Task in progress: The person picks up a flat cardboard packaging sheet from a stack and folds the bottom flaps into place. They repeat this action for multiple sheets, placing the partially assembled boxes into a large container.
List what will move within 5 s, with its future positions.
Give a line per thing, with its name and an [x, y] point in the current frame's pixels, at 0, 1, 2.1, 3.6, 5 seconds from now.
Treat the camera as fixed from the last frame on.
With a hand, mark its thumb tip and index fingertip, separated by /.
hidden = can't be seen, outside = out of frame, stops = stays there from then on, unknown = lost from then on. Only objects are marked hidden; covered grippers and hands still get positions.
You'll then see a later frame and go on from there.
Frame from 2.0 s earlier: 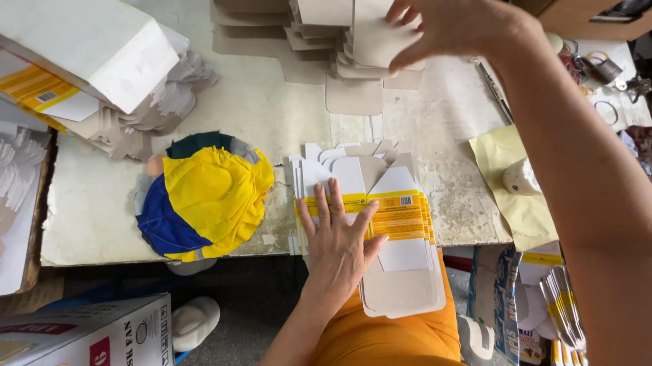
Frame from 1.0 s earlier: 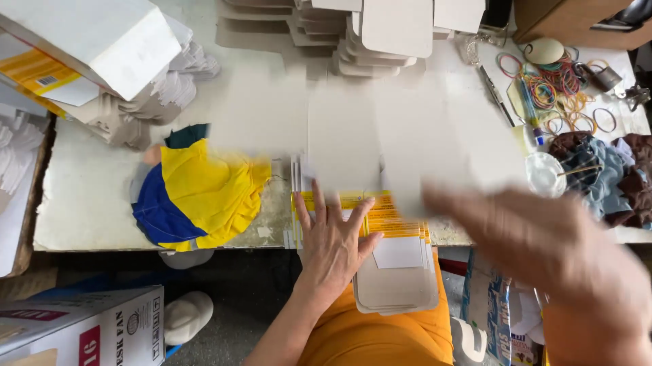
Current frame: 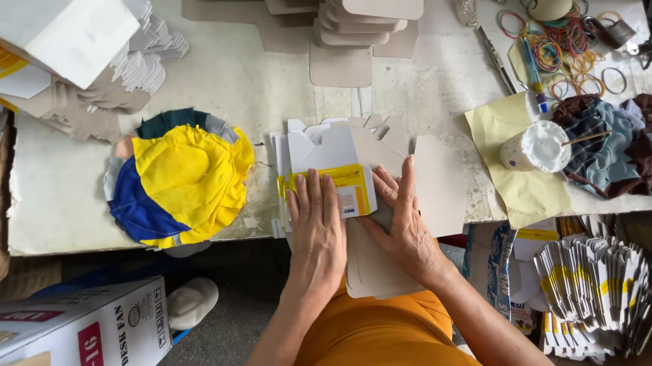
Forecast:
flat cardboard box blank with yellow print: [371, 198] [375, 192] [356, 197] [358, 206] [370, 204]
left hand: [337, 214]/[325, 176] [345, 214]/[329, 174] [329, 215]/[317, 178] [336, 221]/[318, 184] [353, 223]/[326, 187]
right hand: [368, 220]/[403, 160] [471, 221]/[524, 212] [592, 251]/[605, 255] [591, 190]/[554, 168] [395, 203]/[363, 187]

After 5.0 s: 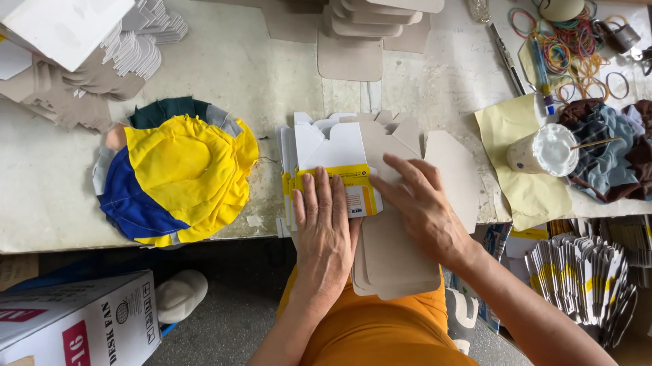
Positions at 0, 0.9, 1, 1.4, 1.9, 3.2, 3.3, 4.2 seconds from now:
flat cardboard box blank with yellow print: [379, 198] [383, 199] [385, 201] [390, 200] [376, 196] [368, 201] stops
flat cardboard box blank with yellow print: [397, 4] [397, 4] [397, 4] [397, 4] [397, 4] [397, 4] [397, 4] outside
left hand: [361, 217]/[334, 179] [361, 216]/[335, 179] [361, 216]/[336, 178] [357, 221]/[347, 185] [353, 224]/[352, 185] [350, 223]/[367, 189] stops
right hand: [405, 199]/[373, 180] [409, 218]/[379, 196] [420, 229]/[390, 208] [503, 197]/[561, 136] [386, 196]/[405, 148] [382, 9]/outside [390, 10]/outside outside

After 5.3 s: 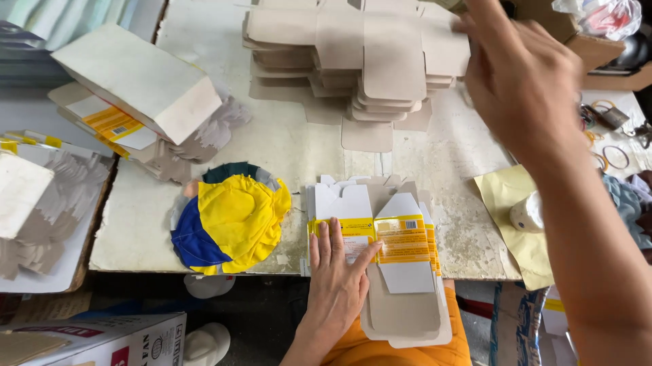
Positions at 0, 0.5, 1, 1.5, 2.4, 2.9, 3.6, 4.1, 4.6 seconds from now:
flat cardboard box blank with yellow print: [379, 22] [386, 241] [381, 243] [398, 248] [405, 264] [405, 254] stops
left hand: [365, 269]/[377, 239] [360, 280]/[357, 268] [335, 265]/[332, 244] [374, 266]/[362, 226] [374, 279]/[370, 241] [379, 272]/[371, 236] stops
right hand: [476, 70]/[470, 44] [398, 255]/[400, 210] [384, 251]/[398, 208] [402, 246]/[432, 206] [586, 236]/[549, 211] [415, 243]/[399, 233] [422, 250]/[396, 231] [422, 261]/[396, 239] [502, 255]/[525, 215]

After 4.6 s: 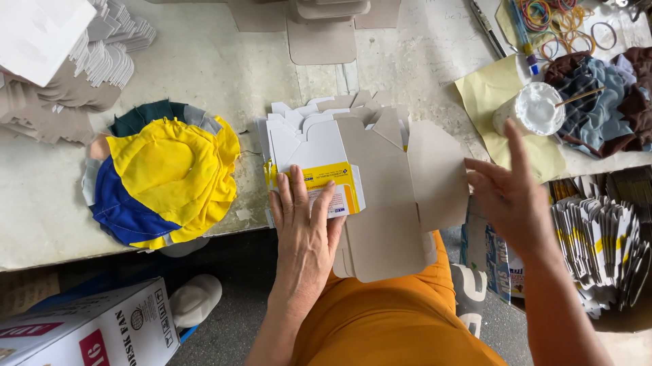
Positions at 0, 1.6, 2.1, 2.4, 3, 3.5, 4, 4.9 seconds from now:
flat cardboard box blank with yellow print: [371, 191] [353, 195] hidden hidden hidden hidden hidden hidden
flat cardboard box blank with yellow print: hidden outside [344, 183] [347, 188] [365, 183] [365, 193] [372, 197] [371, 198]
left hand: [344, 217]/[327, 180] [339, 226]/[350, 194] [330, 230]/[326, 223] [313, 243]/[313, 229] [338, 208]/[315, 165] [342, 217]/[321, 175] [346, 223]/[321, 182] [352, 219]/[324, 179]
right hand: [475, 178]/[503, 129] outside [359, 209]/[352, 159] [354, 211]/[347, 168] [379, 193]/[407, 145] [461, 172]/[463, 128] [563, 136]/[549, 103] [381, 173]/[367, 165]

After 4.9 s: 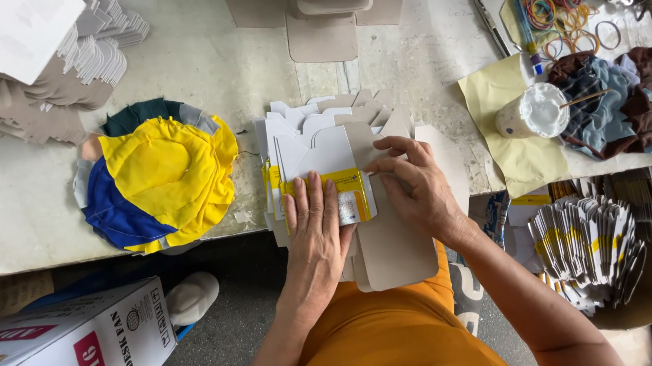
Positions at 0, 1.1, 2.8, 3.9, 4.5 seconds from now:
flat cardboard box blank with yellow print: [375, 201] [377, 195] [351, 189] hidden hidden
left hand: [356, 224]/[328, 183] [353, 221]/[323, 180] [353, 220]/[354, 186] [316, 209]/[294, 172] [339, 214]/[317, 170]
right hand: [386, 177]/[373, 169] [490, 181]/[524, 129] unknown

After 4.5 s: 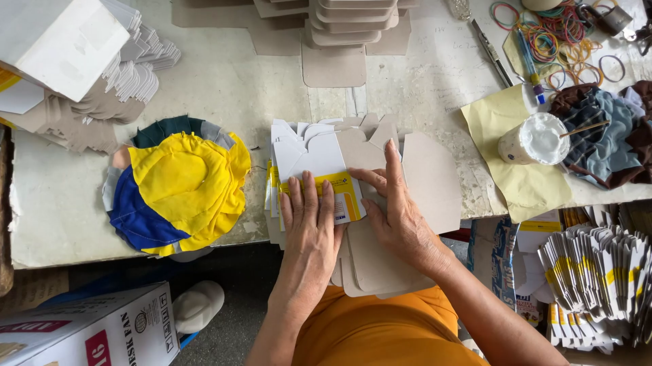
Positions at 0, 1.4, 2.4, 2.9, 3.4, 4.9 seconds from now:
flat cardboard box blank with yellow print: [367, 198] [372, 200] [352, 199] [353, 202] [354, 204] hidden
flat cardboard box blank with yellow print: [354, 3] hidden hidden hidden hidden [369, 207]
left hand: [344, 226]/[324, 184] [346, 223]/[325, 183] [348, 229]/[353, 194] [345, 228]/[352, 196] [347, 230]/[354, 199] [349, 231]/[324, 186]
right hand: [365, 200]/[393, 143] [467, 195]/[464, 169] [380, 146]/[363, 84] unknown

